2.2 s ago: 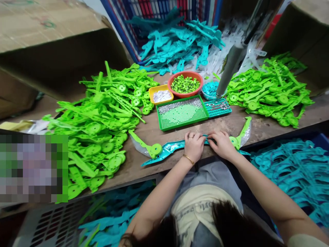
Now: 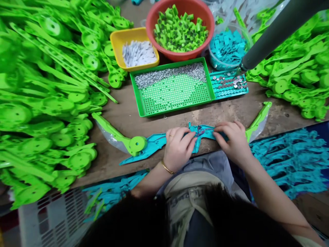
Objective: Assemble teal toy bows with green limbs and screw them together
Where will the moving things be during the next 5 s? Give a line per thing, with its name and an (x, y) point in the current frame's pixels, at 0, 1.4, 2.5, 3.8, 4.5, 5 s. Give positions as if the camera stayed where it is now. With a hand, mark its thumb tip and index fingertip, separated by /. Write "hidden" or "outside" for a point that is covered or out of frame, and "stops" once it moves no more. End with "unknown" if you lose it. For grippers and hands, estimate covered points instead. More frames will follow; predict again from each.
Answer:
left hand: (195, 137)/(195, 135) (205, 132)/(205, 133) (201, 139)/(205, 132) (179, 141)/(179, 133) (149, 35)/(147, 32) outside
right hand: (214, 133)/(213, 133) (209, 132)/(211, 134) (210, 135)/(208, 133) (215, 141)/(213, 137) (211, 135)/(208, 124) unknown

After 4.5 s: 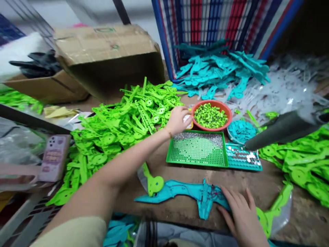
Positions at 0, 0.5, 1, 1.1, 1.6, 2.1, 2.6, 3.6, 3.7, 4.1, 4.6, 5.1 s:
teal bow cover shell: hidden (202, 72) (199, 79) (202, 83) (173, 106) (179, 112) (180, 109) (174, 110) (161, 127) (140, 209) (169, 230) outside
small green spring peg: hidden hidden hidden hidden hidden (212, 150) (186, 178) (202, 187) (210, 203) outside outside outside
small green spring peg: hidden hidden hidden hidden hidden hidden hidden hidden hidden (211, 118) (152, 173) (141, 181)
left hand: (192, 119)/(191, 116) (196, 89)/(197, 78) (194, 90)/(187, 86) (189, 89)/(184, 89) (164, 172)/(171, 155) (180, 150)/(190, 139) (183, 147)/(189, 135) (160, 145)/(165, 133) (92, 135)/(113, 126) (66, 155)/(69, 160) (97, 170)/(124, 169) (115, 169)/(141, 171)

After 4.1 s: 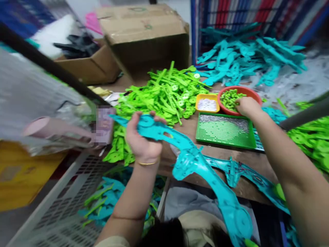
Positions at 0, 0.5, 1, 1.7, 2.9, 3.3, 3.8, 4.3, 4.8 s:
teal bow cover shell: (190, 161) (214, 178) (226, 187) (221, 185) (239, 146) (241, 161) (235, 171) (232, 177) (230, 172)
small green spring peg: (250, 243) outside outside outside hidden hidden hidden hidden hidden
small green spring peg: (237, 103) (200, 135) (194, 138) (198, 138) hidden hidden hidden hidden hidden
left hand: (138, 112)/(142, 115) (155, 129)/(175, 131) (171, 129)/(192, 133) (178, 125)/(200, 127) (181, 154)/(176, 151) (184, 164)/(179, 156) (178, 171)/(173, 160) (175, 175)/(171, 169) (173, 169)/(172, 170)
right hand: (237, 107)/(234, 105) (197, 137)/(195, 131) (193, 142)/(190, 136) (203, 145)/(200, 133) (255, 165)/(263, 144) unknown

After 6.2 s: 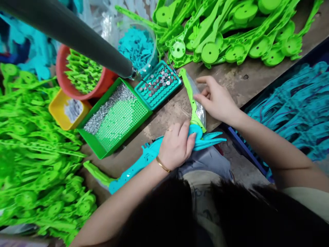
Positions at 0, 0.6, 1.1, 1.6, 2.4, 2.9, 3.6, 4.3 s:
teal bow half with green limbs: (150, 157) (152, 156) (152, 155) (152, 155) (151, 157) (156, 157) (167, 148) (168, 144)
teal bow cover shell: (150, 154) (154, 151) (155, 149) (155, 149) (153, 153) (155, 155) (165, 149) (167, 143)
left hand: (195, 136)/(192, 122) (208, 158)/(195, 125) (207, 155)/(195, 122) (208, 155)/(195, 123) (198, 145)/(191, 122) (203, 142)/(195, 122) (193, 119)/(177, 124) (189, 108)/(183, 110)
right hand: (194, 95)/(194, 82) (221, 113)/(218, 115) (220, 127)/(217, 129) (216, 130)/(213, 133) (213, 135)/(215, 139) (215, 138)/(211, 134) (226, 107)/(222, 112) (230, 92)/(222, 104)

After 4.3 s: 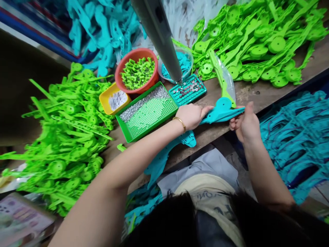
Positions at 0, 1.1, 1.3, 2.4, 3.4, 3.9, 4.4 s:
teal bow half with green limbs: (187, 138) (192, 141) (192, 142) (191, 136) (175, 136) (174, 136) (178, 138)
teal bow cover shell: (188, 137) (192, 140) (192, 141) (191, 134) (177, 140) (176, 141) (179, 142)
left hand: (211, 109)/(203, 113) (212, 113)/(209, 111) (211, 107)/(206, 113) (180, 145)/(168, 148) (164, 148)/(166, 141) stops
right hand: (248, 98)/(238, 109) (218, 120)/(216, 118) (201, 125)/(201, 124) (205, 130)/(207, 135) (179, 125)/(182, 127) (180, 127)/(185, 129) (181, 130)/(186, 131)

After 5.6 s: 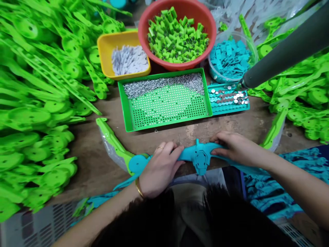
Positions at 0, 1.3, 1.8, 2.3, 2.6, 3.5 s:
left hand: (182, 159)/(184, 149) (186, 161)/(183, 146) (185, 161)/(182, 146) (185, 161)/(183, 145) (185, 161)/(183, 145) (182, 160)/(183, 142)
right hand: (212, 151)/(211, 146) (213, 168)/(208, 154) (213, 169)/(207, 153) (214, 173)/(208, 157) (214, 169)/(207, 156) (259, 165)/(261, 159)

